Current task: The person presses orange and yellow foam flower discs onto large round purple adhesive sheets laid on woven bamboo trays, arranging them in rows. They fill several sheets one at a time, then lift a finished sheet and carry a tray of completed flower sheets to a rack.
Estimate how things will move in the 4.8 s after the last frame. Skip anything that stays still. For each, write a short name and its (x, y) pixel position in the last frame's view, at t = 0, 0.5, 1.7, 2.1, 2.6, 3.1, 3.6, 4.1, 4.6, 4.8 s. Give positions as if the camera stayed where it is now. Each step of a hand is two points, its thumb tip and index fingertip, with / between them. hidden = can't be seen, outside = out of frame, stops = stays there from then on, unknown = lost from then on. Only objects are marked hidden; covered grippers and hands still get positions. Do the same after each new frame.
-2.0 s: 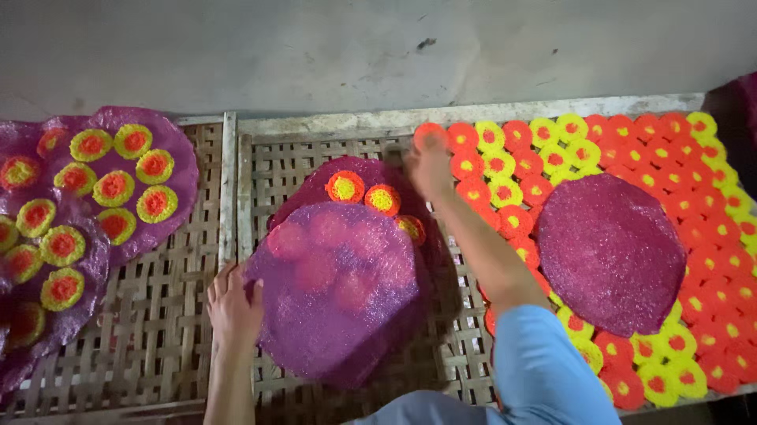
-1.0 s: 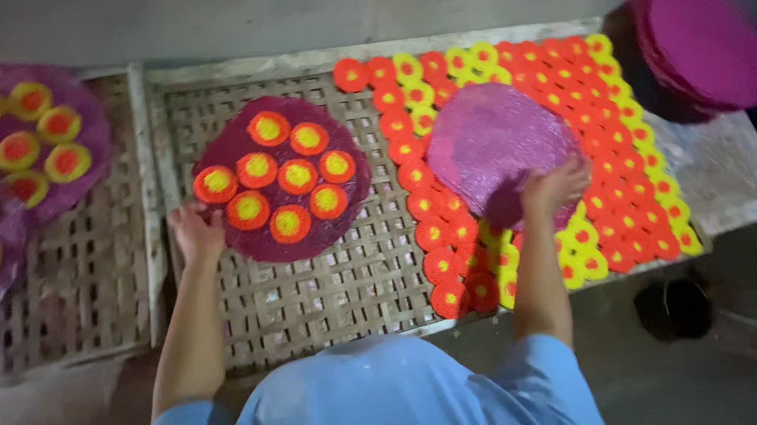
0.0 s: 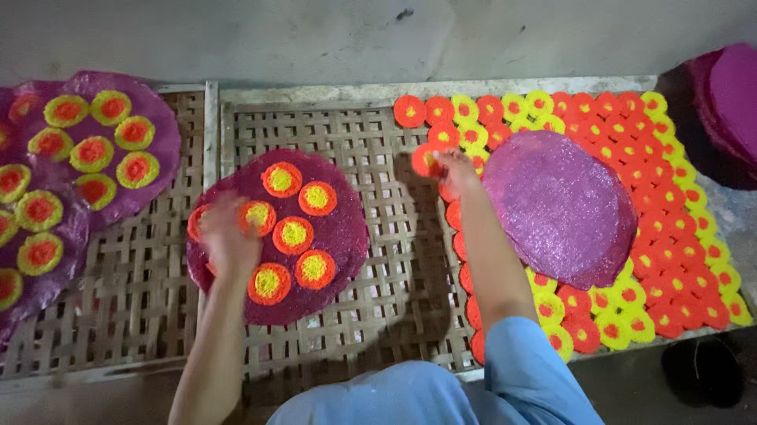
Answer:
orange disc with yellow center: (429, 159) (416, 134) (412, 139) stops
orange disc with yellow center: (282, 179) (288, 170) (415, 161) stops
orange disc with yellow center: (317, 198) (317, 198) (299, 168) (403, 190) (423, 194) (420, 204) stops
orange disc with yellow center: (293, 235) (293, 235) (293, 235) (293, 235) (299, 240) (414, 231) (432, 231) (430, 239) stops
orange disc with yellow center: (315, 269) (315, 269) (315, 269) (315, 269) (315, 269) (311, 274) (316, 277) (421, 263) (434, 265) (437, 273)
orange disc with yellow center: (269, 283) (269, 283) (269, 283) (269, 283) (269, 283) (269, 283) (269, 283) (257, 296) (287, 289) (377, 308)
left hand: (250, 223)/(243, 199) (320, 190)/(310, 176) (307, 176)/(296, 165) (312, 232)/(297, 200) (297, 244)/(290, 241) (314, 294)/(306, 262) (309, 291)/(304, 285) (261, 316)/(240, 289) (297, 314)/(288, 295) (345, 341)/(341, 316)
right hand: (436, 147)/(434, 144) (422, 123)/(426, 106) (404, 158)/(408, 149) (408, 184)/(409, 172) (426, 197)/(438, 173) (414, 231)/(415, 215) (424, 238)/(432, 222) (426, 267)/(426, 253) (419, 276)/(433, 262) (391, 311)/(377, 307)

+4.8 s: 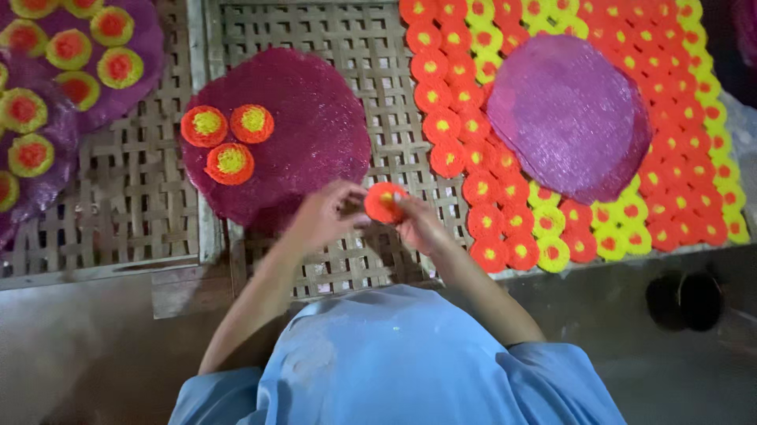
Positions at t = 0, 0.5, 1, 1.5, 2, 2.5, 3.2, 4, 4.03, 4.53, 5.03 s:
dark magenta round sheet: (277, 138) (277, 138) (277, 138) (277, 138) (277, 138) (277, 138) (277, 138) (277, 138) (277, 138) (277, 138) (307, 126)
orange disc with yellow center: (448, 158) (448, 158) (448, 158) (448, 158) (448, 158) (450, 162) (455, 121) stops
orange disc with yellow center: (386, 202) (445, 198) (447, 200) (447, 200) (448, 202) (459, 156) stops
orange disc with yellow center: (229, 163) (226, 165) (398, 242) (447, 235) (452, 236) (452, 236) (456, 234) (460, 231) (460, 233) (457, 186) hidden
orange disc with yellow center: (252, 123) (252, 123) (252, 123) (252, 127) (249, 132) (259, 132) (441, 246) (475, 254) stops
orange disc with yellow center: (205, 125) (205, 125) (205, 125) (205, 125) (205, 125) (205, 125) (205, 125) (205, 125) (205, 125) (205, 125) (232, 93)
left hand: (357, 215)/(352, 194) (226, 174)/(208, 157) (377, 264)/(376, 224) (268, 136)/(253, 109) (249, 132)/(242, 112) (257, 130)/(247, 118) (409, 250)/(410, 213) (328, 210)/(325, 189) (326, 210)/(322, 190) (241, 165)/(221, 152) (213, 115)/(210, 104)
right hand: (401, 197)/(386, 196) (448, 197)/(459, 181) (413, 240)/(406, 232) (455, 234)/(466, 217) (455, 198)/(458, 191) (460, 159)/(466, 149) (450, 242)/(440, 233) (469, 230)/(476, 218) (468, 230)/(476, 220) (435, 195)/(440, 178) (219, 93)/(228, 77)

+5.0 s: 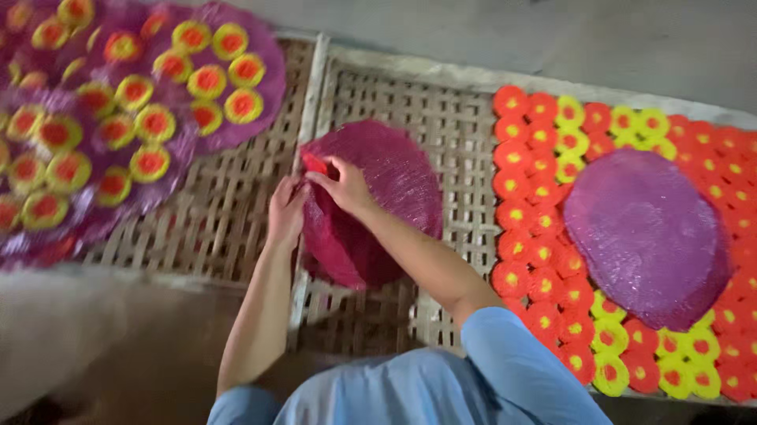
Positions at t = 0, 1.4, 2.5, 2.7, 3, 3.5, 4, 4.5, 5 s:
dark magenta round sheet: (371, 203) (434, 204) (463, 277) stops
bright purple round sheet: (104, 148) (104, 148) (104, 148) (104, 148) (104, 148) (94, 154) (111, 167) (71, 175) (78, 173)
orange disc with yellow center: (316, 163) (484, 99) stops
yellow disc with orange center: hidden hidden hidden hidden hidden (58, 114) (87, 127) (45, 139) (54, 130)
yellow disc with orange center: hidden hidden hidden hidden hidden outside (15, 149) outside outside
yellow disc with orange center: hidden hidden hidden hidden hidden (80, 104) (122, 123) (88, 136) (97, 125)
yellow disc with orange center: hidden hidden hidden hidden hidden (98, 125) (146, 148) (117, 157) (123, 146)
yellow disc with orange center: hidden hidden hidden hidden hidden (56, 156) (95, 171) (70, 185) (76, 172)
yellow disc with orange center: hidden hidden hidden hidden hidden (67, 203) (103, 218) (76, 231) (83, 219)
yellow disc with orange center: hidden hidden hidden hidden hidden hidden (143, 188) (131, 190) (118, 191)
yellow disc with orange center: hidden hidden hidden hidden hidden (32, 211) (61, 224) (27, 240) (32, 228)
yellow disc with orange center: hidden hidden hidden hidden hidden (36, 165) (63, 176) (31, 188) (39, 178)
yellow disc with orange center: hidden hidden hidden hidden hidden outside (14, 202) outside outside
left hand: (302, 189)/(302, 180) (387, 188)/(384, 178) (253, 239)/(246, 229) (130, 200)/(102, 183) (87, 196)/(54, 177) (131, 144)/(135, 127) (195, 168)/(184, 149) (158, 179)/(170, 156) (158, 145)/(141, 137)
right hand: (314, 174)/(323, 161) (404, 190)/(411, 162) (509, 222)/(527, 205) (352, 268)/(350, 250) (355, 273)/(358, 257) (347, 283)/(347, 269) (337, 296)/(338, 280) (323, 316)/(321, 301) (327, 302)/(324, 285)

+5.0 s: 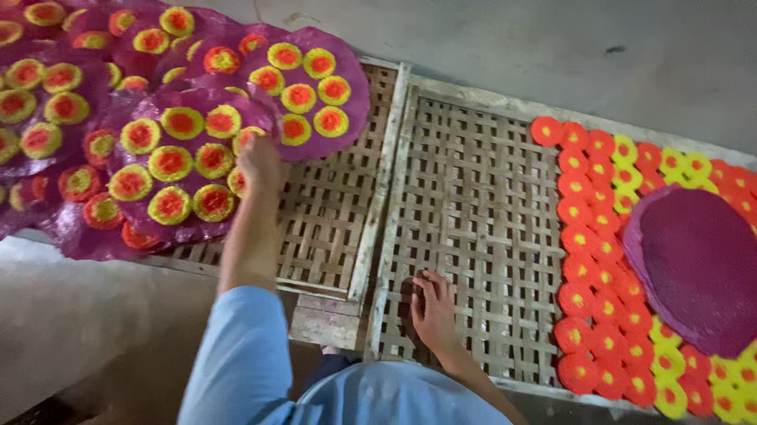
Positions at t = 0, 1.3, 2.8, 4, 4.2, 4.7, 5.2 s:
bright purple round sheet: (193, 163) (382, 236) stops
yellow disc with orange center: (182, 123) (402, 193) (544, 162) stops
yellow disc with orange center: (141, 136) (378, 175) (502, 194) (545, 189) stops
yellow disc with orange center: (224, 122) (432, 225) (454, 219) (530, 218) (538, 215) stops
yellow disc with orange center: (250, 142) (437, 267) (437, 267) (437, 267) (433, 268) (482, 287) (543, 245)
yellow disc with orange center: (214, 159) (396, 246) stops
yellow disc with orange center: (213, 202) (367, 276) stops
yellow disc with orange center: (239, 181) (410, 295) stops
yellow disc with orange center: (169, 205) (329, 243) stops
yellow disc with orange center: (170, 163) (361, 214) stops
yellow disc with orange center: (130, 183) (326, 199) stops
left hand: (270, 144)/(257, 135) (415, 194)/(408, 177) (459, 230)/(455, 204) (424, 272)/(425, 244) (419, 268)/(414, 248) (477, 297)/(474, 278) (378, 248)/(372, 231)
right hand: (416, 296)/(417, 279) (442, 207)/(432, 207) (504, 189)/(500, 184) (537, 210)/(544, 201) (544, 213)/(557, 198) (488, 275)/(474, 272) (542, 243)/(554, 226)

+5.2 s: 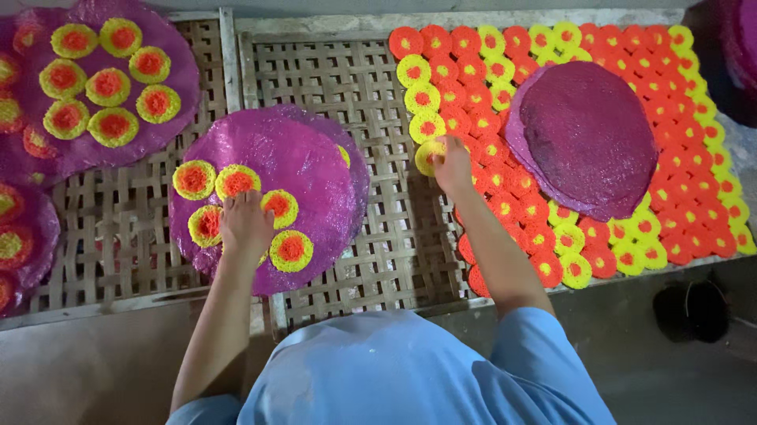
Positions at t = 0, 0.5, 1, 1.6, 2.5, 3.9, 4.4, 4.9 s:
yellow disc with orange center: (278, 209) (362, 228) (435, 191) (435, 196) (435, 196) (435, 196) (435, 196) hidden
yellow disc with orange center: (245, 247) (245, 247) (240, 248) (365, 242) (437, 221) stops
yellow disc with orange center: (291, 250) (291, 250) (291, 250) (291, 250) (307, 262) (440, 262) (444, 261) (440, 247)
yellow disc with orange center: (207, 226) (207, 226) (207, 226) (207, 226) (207, 226) (435, 296) (440, 287) (446, 278)
yellow disc with orange center: (238, 183) (238, 183) (238, 183) (238, 183) (238, 183) (238, 183) (237, 191) (353, 153)
left hand: (270, 213)/(258, 198) (352, 248)/(341, 225) (284, 255)/(272, 239) (348, 261)/(341, 239) (313, 283)/(303, 264) (224, 210)/(200, 185) (223, 193)/(211, 185) (248, 196)/(231, 182)
right hand: (433, 155)/(439, 136) (385, 216)/(367, 220) (439, 191)/(445, 174) (388, 235)/(372, 234) (377, 260)/(367, 256) (438, 301)/(445, 287) (443, 268)/(458, 250) (348, 152)/(348, 139)

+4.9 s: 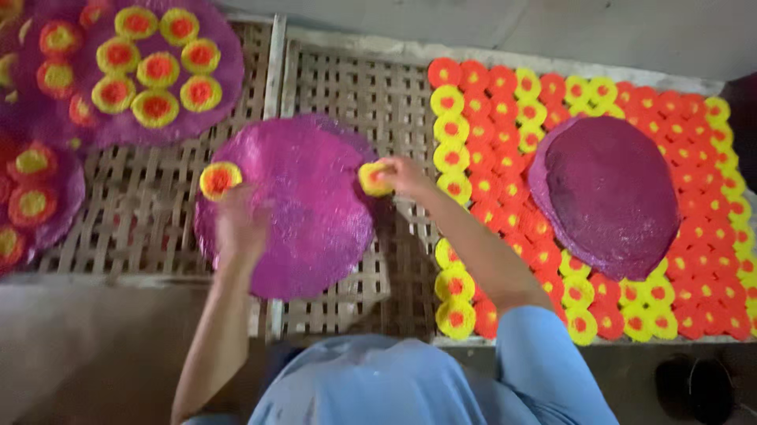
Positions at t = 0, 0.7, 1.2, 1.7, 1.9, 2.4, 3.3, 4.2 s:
bright purple round sheet: (286, 209) (286, 209) (286, 209) (286, 209) (286, 209) (286, 209) (529, 152) (603, 196)
yellow disc with orange center: (376, 178) (409, 69) stops
yellow disc with orange center: (220, 181) (221, 182) (324, 146) (411, 101) stops
left hand: (270, 205)/(257, 188) (216, 191)/(196, 178) (321, 165)/(297, 138) (318, 218)/(310, 195) (315, 226)/(307, 205) (319, 241)/(315, 220) (300, 219)/(277, 196) (347, 161)/(341, 148)
right hand: (372, 177)/(374, 164) (416, 63)/(419, 47) (323, 140)/(322, 131) (420, 93)/(417, 80) (413, 91)/(419, 66) (388, 139)/(389, 137) (605, 149)/(616, 140) (387, 164)/(378, 164)

